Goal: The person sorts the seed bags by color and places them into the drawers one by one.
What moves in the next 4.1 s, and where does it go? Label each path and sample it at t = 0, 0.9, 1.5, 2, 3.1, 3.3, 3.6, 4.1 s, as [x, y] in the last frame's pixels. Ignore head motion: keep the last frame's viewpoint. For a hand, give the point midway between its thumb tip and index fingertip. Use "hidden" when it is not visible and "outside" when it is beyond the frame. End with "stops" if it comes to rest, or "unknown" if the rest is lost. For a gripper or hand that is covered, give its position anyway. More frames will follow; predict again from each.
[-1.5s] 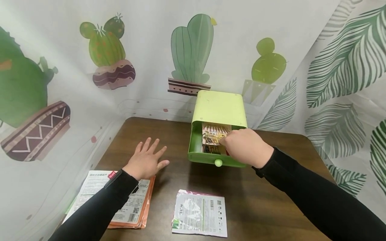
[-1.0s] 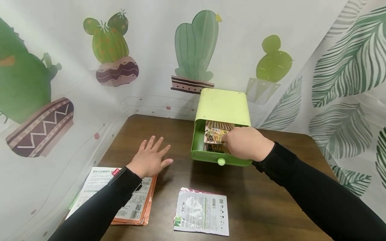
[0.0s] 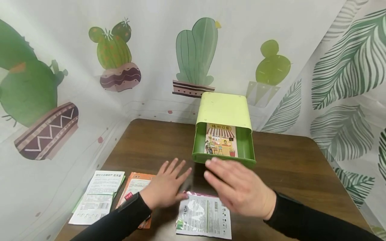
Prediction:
white seed packet with rose-like flowers: [203, 216] [203, 215] [202, 212] [202, 212] [203, 201] [204, 201] [204, 206] [209, 199]
left hand: [188, 182] [191, 221] [192, 218] [192, 217] [183, 199] [185, 195] [185, 194] [191, 204]
right hand: [209, 179] [210, 220] [210, 223] [210, 221] [217, 202] [214, 201] [216, 199] [219, 189]

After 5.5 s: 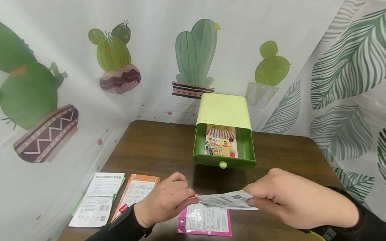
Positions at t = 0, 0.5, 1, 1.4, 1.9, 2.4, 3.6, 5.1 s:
white seed packet with rose-like flowers: [226, 200] [255, 156] [237, 131] [218, 137] [213, 135] [212, 136] [212, 140] [220, 141]
left hand: [194, 199] [177, 172] [172, 151] [171, 151] [170, 153] [170, 154] [171, 158] [191, 219]
right hand: [253, 207] [277, 163] [255, 137] [230, 145] [221, 147] [218, 151] [214, 149] [208, 221]

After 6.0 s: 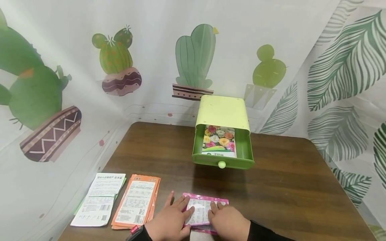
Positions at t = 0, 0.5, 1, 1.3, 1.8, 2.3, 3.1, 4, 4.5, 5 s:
pink seed packet with daisies: [203, 210] [202, 201] [201, 204] [202, 209] [202, 211] [203, 208] [226, 202] [223, 134] [214, 138] [213, 137]
left hand: [191, 218] [188, 197] [179, 186] [185, 191] [186, 204] [184, 203] [185, 206] [168, 161] [166, 165] unknown
right hand: [210, 220] [213, 205] [207, 206] [207, 203] [208, 199] [210, 209] [240, 197] [241, 136] [224, 152] [219, 151]

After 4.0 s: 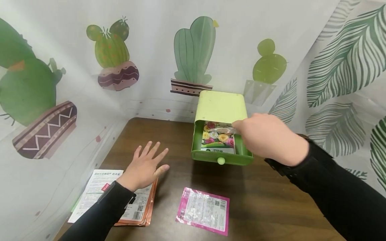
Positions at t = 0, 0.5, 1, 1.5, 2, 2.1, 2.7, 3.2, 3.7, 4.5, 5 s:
pink seed packet with daisies: [224, 131] [214, 135] [212, 134] [213, 137] [220, 139] stops
pink seed packet with daisies: [203, 211] [203, 211] [203, 211] [203, 211] [203, 211] [203, 211] [204, 212] [204, 214] [205, 212] [207, 221] [210, 220]
right hand: [242, 133] [223, 149] [218, 148] [221, 146] [213, 148] [212, 164] [207, 218] [209, 225] [210, 218] [217, 218] [211, 215]

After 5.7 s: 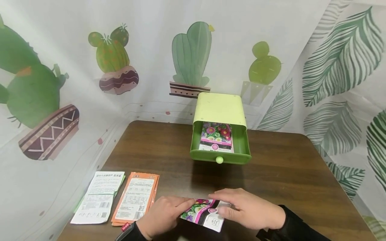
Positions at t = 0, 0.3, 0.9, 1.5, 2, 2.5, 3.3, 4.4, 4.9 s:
pink seed packet with daisies: [204, 214] [203, 214] [218, 205] [232, 157] [215, 137] [210, 136] [212, 137] [217, 132] [217, 132]
green drawer with round knob: [220, 148] [220, 148] [220, 148] [220, 148] [220, 148] [220, 148] [220, 148] [220, 148] [220, 138]
left hand: [186, 205] [186, 207] [197, 208] [191, 199] [186, 196] [186, 196] [180, 177] [195, 104] [201, 111]
right hand: [210, 206] [210, 219] [234, 205] [250, 146] [228, 139] [216, 148] [213, 141] [213, 163] [214, 161]

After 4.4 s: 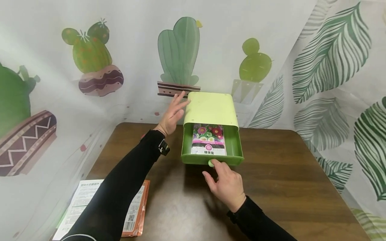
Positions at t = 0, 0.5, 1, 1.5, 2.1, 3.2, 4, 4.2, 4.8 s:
green drawer with round knob: [212, 149] [212, 148] [211, 147] [212, 144] [211, 139] [210, 131] stops
left hand: [184, 104] [192, 112] [191, 112] [192, 112] [191, 113] [192, 113] [193, 111] [193, 113] [194, 114]
right hand: [206, 167] [206, 165] [208, 165] [208, 160] [207, 148] [206, 134] [208, 134] [212, 142] [203, 146]

